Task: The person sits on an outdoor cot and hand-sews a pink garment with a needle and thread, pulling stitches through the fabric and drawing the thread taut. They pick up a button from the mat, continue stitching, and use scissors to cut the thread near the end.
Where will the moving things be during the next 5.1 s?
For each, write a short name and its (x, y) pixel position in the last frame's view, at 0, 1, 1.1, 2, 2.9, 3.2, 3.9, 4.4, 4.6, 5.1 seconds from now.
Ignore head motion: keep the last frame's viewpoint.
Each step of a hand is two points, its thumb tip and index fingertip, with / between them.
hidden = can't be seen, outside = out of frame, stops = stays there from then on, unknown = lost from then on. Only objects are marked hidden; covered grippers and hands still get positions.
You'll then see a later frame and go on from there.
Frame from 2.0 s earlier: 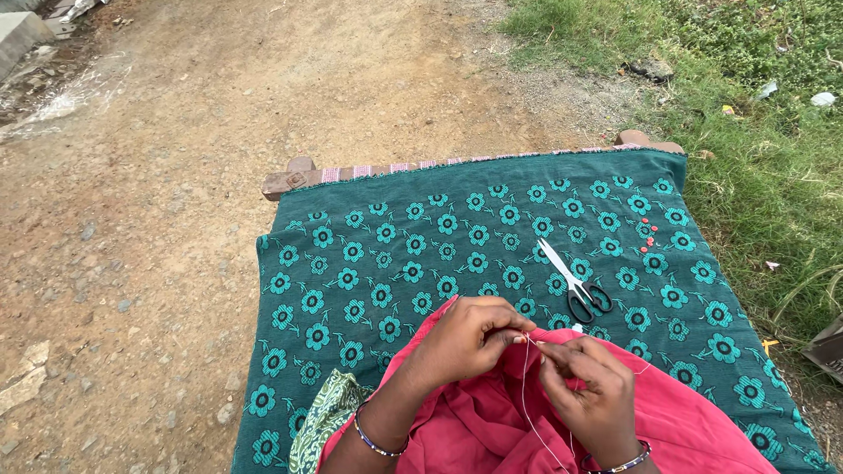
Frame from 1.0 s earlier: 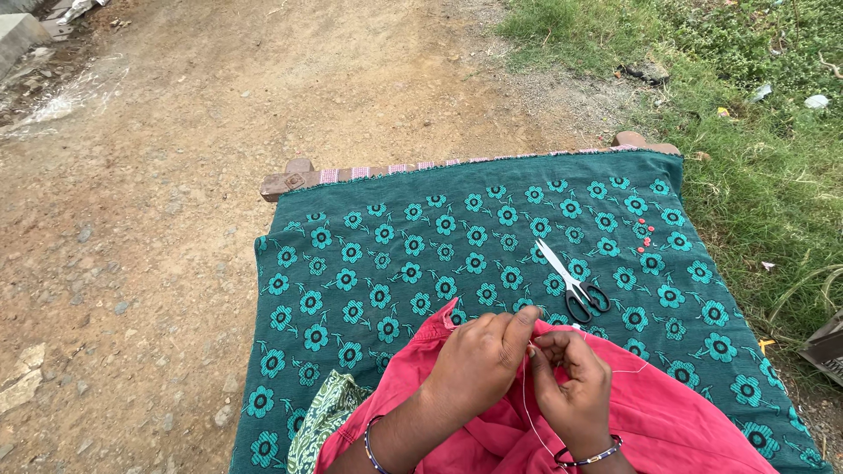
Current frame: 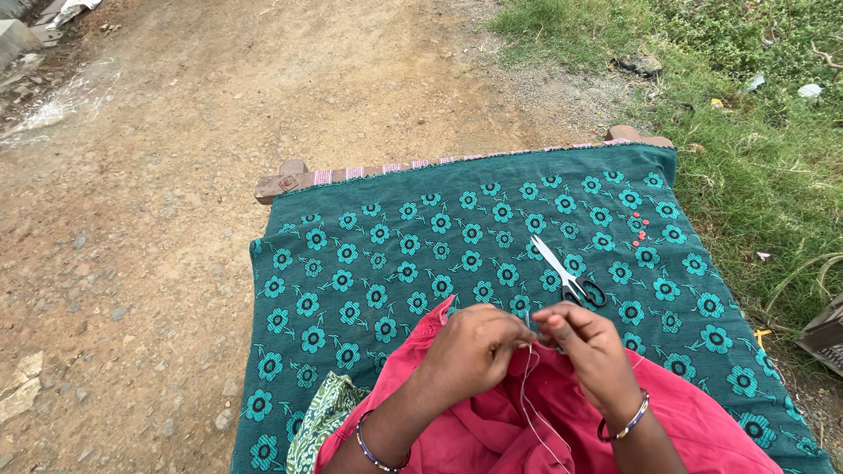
needle with white thread: (529, 323) (674, 287) (754, 300) (592, 310) (590, 343) (541, 348) stops
left hand: (514, 342)/(527, 340) (510, 337)/(519, 331) (506, 336)/(516, 329) (515, 353)/(525, 344) (517, 355)/(527, 346) (517, 357)/(529, 349) (523, 369)/(536, 352) (530, 360)/(538, 351) stops
right hand: (546, 328)/(537, 327) (720, 285)/(726, 282) (791, 295)/(804, 288) (613, 308)/(608, 311) (616, 308)/(609, 284) (544, 345)/(534, 339) (542, 357)/(532, 352) (539, 357)/(532, 354) (541, 360)/(533, 354) (547, 349)/(539, 320)

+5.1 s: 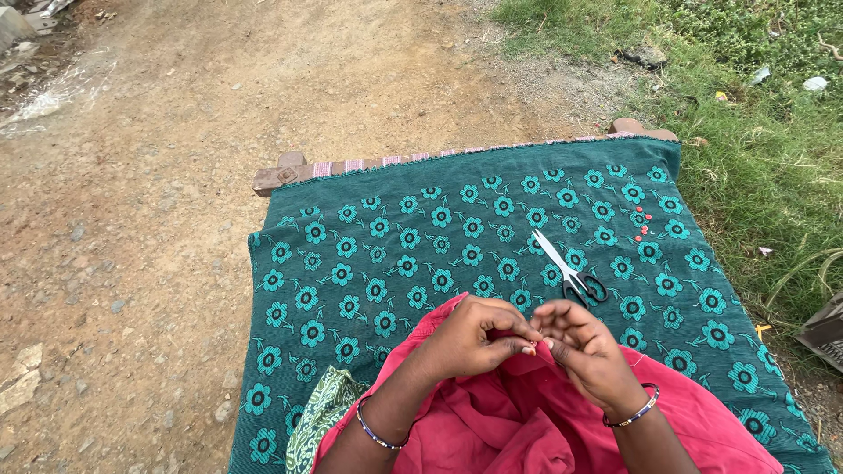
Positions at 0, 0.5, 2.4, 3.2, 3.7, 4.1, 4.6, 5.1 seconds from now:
needle with white thread: (541, 340) (540, 342) (790, 323) (531, 334) (524, 331) (525, 329) (530, 339) (533, 321)
left hand: (530, 350)/(537, 340) (523, 344)/(534, 337) (494, 308)/(501, 297) (505, 326)/(518, 317) (508, 328)/(521, 320) (509, 333)/(526, 313) (521, 338)/(537, 300) (511, 335)/(533, 298)
right hand: (547, 344)/(539, 315) (548, 347)/(544, 342) (832, 310)/(830, 314) (550, 343)/(545, 329) (535, 349)/(530, 329) (532, 345)/(529, 330) (529, 338)/(545, 318) (532, 347)/(535, 311)

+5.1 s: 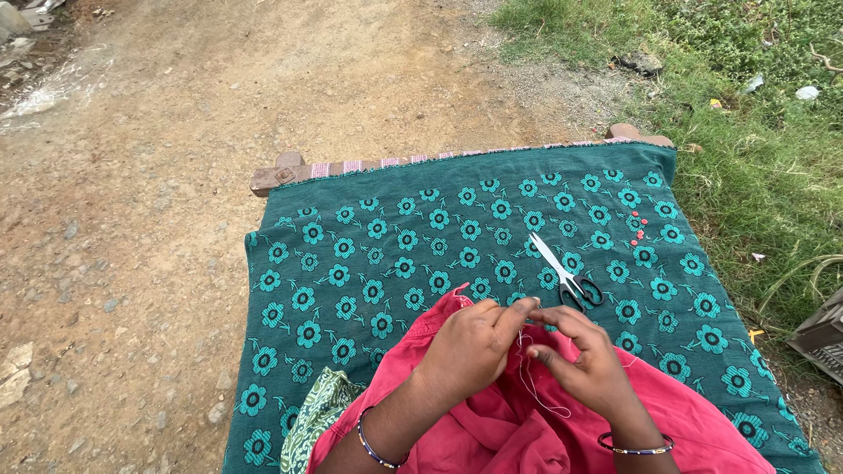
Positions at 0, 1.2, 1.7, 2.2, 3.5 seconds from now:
needle with white thread: (529, 324) (539, 328) (558, 323) (688, 329) (743, 274)
left hand: (508, 337)/(530, 300) (515, 344)/(529, 344) (518, 347)/(529, 342) (507, 340)/(524, 342) (510, 344)/(523, 340)
right hand: (528, 349)/(531, 314) (549, 331)/(538, 324) (581, 305)/(575, 305) (706, 307)/(715, 304) (789, 292)/(784, 296)

